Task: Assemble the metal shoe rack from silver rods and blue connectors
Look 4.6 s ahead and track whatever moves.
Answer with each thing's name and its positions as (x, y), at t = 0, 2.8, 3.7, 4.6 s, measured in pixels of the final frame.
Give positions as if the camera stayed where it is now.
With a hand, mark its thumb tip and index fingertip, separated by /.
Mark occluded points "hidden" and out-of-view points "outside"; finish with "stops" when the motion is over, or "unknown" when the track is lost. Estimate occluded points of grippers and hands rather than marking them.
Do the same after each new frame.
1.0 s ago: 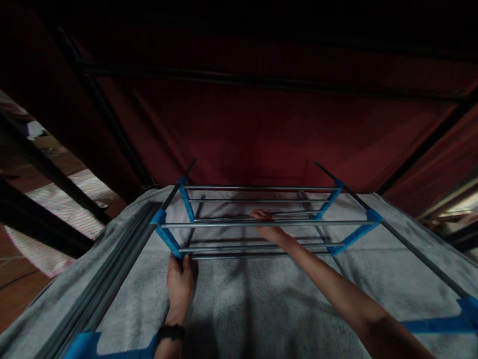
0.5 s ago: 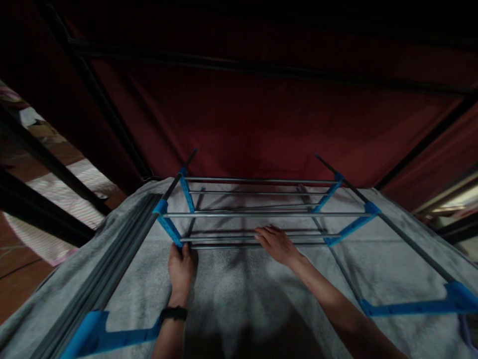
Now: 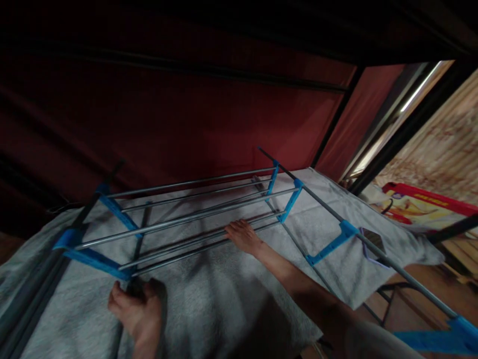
metal shoe rack with blue connectors: (217, 211) (222, 225) stops
right hand: (224, 237)/(227, 236) (167, 224)/(161, 228) (161, 223)/(157, 226) (159, 224)/(158, 224)

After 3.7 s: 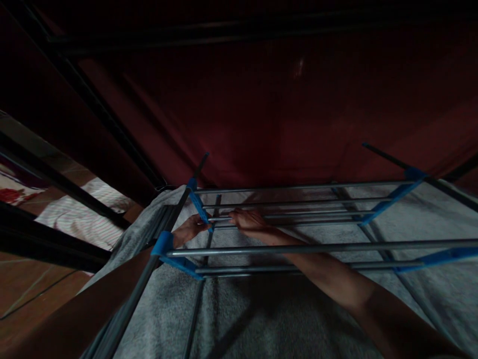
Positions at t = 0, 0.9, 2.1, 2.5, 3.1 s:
metal shoe rack with blue connectors: (299, 245) (297, 244) (288, 239) (288, 235) (292, 226)
right hand: (232, 221)/(227, 223) (230, 221)/(228, 220) (229, 223)/(229, 221) (277, 240)/(270, 229) (334, 265)/(330, 257)

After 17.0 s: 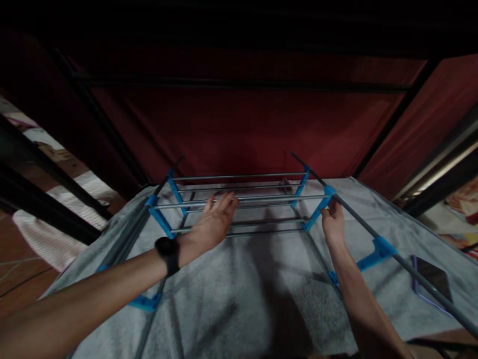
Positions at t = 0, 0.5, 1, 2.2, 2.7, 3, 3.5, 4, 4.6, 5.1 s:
left hand: (225, 218)/(237, 201) (261, 206)/(271, 196) (262, 203)/(269, 196) unknown
right hand: (322, 208)/(327, 196) (321, 207)/(323, 195) (320, 211)/(323, 196) (309, 239)/(307, 228) (310, 237)/(305, 229) stops

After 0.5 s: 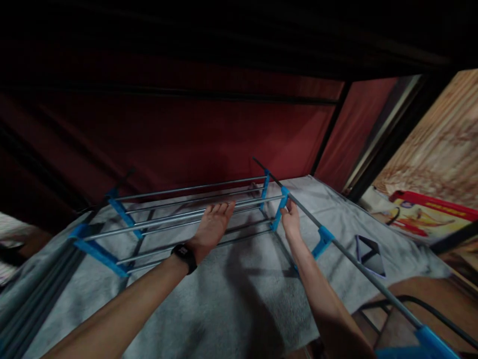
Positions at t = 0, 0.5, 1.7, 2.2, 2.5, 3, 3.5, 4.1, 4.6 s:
right hand: (282, 208)/(283, 196) (282, 212)/(283, 197) (278, 240)/(276, 229) (278, 238)/(274, 230) stops

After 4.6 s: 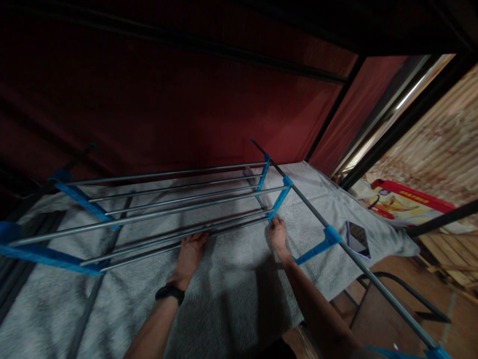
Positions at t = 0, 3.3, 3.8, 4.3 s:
left hand: (200, 243)/(210, 235) (121, 277)/(99, 276) unknown
right hand: (275, 228)/(270, 218) (271, 221)/(271, 215) (268, 227)/(273, 216) (256, 251)/(254, 239)

